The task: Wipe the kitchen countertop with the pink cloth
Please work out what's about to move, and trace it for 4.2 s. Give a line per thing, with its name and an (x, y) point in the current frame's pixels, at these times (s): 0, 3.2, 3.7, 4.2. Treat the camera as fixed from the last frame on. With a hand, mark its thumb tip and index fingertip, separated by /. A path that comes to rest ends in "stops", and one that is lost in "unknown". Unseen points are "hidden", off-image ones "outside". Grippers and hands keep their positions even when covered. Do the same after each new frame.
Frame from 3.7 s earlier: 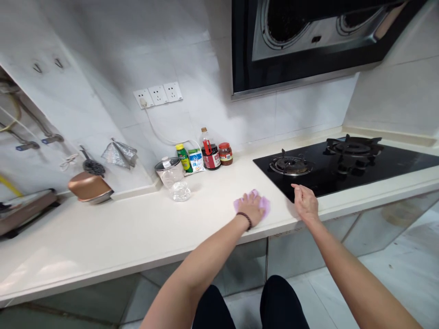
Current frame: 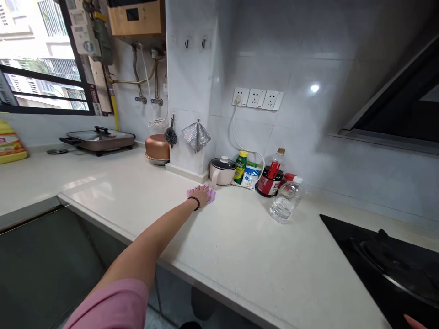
pink cloth: (203, 194) (131, 195) (129, 207) (205, 237)
left hand: (209, 195)/(210, 189) (140, 196)/(142, 189) (134, 210)/(140, 201) (209, 248)/(218, 235)

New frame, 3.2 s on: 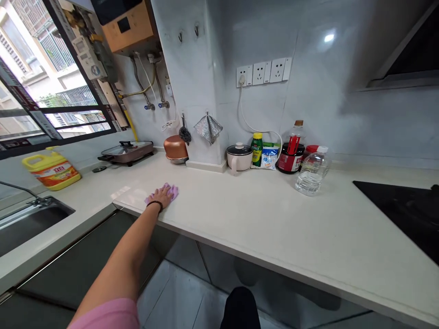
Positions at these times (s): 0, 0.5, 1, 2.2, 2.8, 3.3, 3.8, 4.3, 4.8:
pink cloth: (165, 194) (166, 203) (237, 218) (206, 187) (182, 197) (194, 209) (187, 207) stops
clear plastic water bottle: (312, 172) (312, 172) (312, 172) (312, 172) (312, 172) (312, 172) (315, 173) (279, 185) (246, 189)
left hand: (173, 193)/(172, 187) (171, 205)/(173, 197) (243, 227)/(248, 215) (213, 188)/(212, 181) (190, 196)/(188, 190) (203, 210)/(204, 200) (194, 205)/(192, 199) stops

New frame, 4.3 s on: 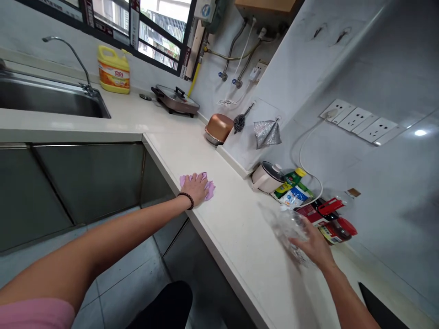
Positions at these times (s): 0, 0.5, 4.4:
pink cloth: (200, 186) (201, 188) (229, 182)
clear plastic water bottle: (294, 232) (260, 212) hidden
left hand: (208, 190)/(207, 183) (208, 190)/(207, 184) (236, 187)/(236, 181)
right hand: (291, 236)/(302, 218) (262, 218)/(267, 199) unknown

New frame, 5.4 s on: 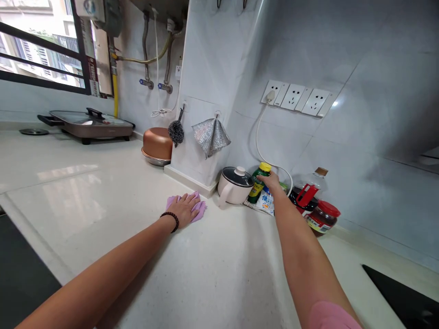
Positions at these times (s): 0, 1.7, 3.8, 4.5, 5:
green bottle with yellow cap: (259, 183) (268, 214) (260, 184) stops
right hand: (257, 177)/(262, 173) (271, 218)/(274, 201) (255, 188)/(262, 182) (254, 192)/(258, 185) (260, 203)/(264, 194)

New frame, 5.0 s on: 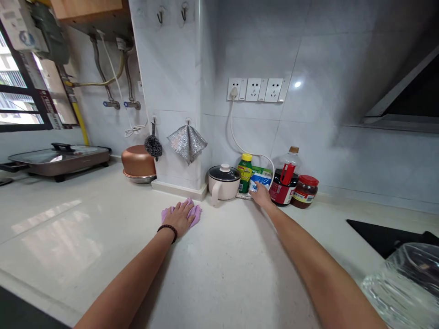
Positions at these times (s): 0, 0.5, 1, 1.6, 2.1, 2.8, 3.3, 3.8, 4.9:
pink cloth: (184, 215) (188, 218) (233, 258) (242, 206) (237, 207) (260, 210) (230, 210) (289, 221) (275, 229)
left hand: (194, 216)/(194, 206) (199, 220)/(197, 209) (208, 228)/(213, 217) (218, 231)/(216, 243) (214, 235)/(211, 247) (216, 234)/(214, 245) (211, 233)/(209, 243) (213, 232)/(211, 242) (208, 230)/(206, 241)
right hand: (250, 191)/(252, 182) (293, 268)/(289, 242) (223, 262)/(221, 239) (246, 206)/(244, 202) (237, 208)/(237, 200) (261, 211)/(260, 205) (228, 210)/(227, 203) (289, 222)/(283, 217) (272, 231)/(269, 222)

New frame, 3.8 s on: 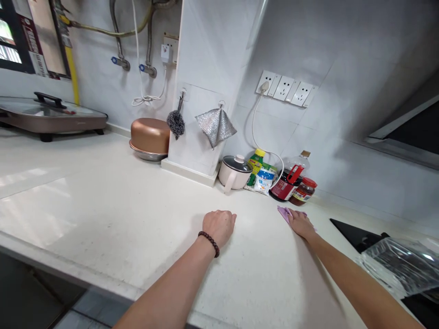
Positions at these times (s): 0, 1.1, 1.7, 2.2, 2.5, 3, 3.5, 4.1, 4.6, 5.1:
pink cloth: (288, 215) (277, 220) (287, 233) (278, 208) (283, 221) (306, 273) (275, 223) (265, 205) (294, 268) (279, 243)
left hand: (234, 215)/(228, 225) (228, 214)/(222, 223) (232, 216)/(227, 227) (229, 214)/(224, 225) (227, 213)/(222, 223) stops
right hand: (289, 215)/(282, 211) (275, 221)/(270, 213) (286, 235)/(280, 224) (278, 207)/(277, 202) (283, 221)/(279, 214) (306, 284)/(294, 260) (274, 225)/(268, 216) (263, 204)/(263, 199) (292, 273)/(281, 252) (276, 247)/(268, 232)

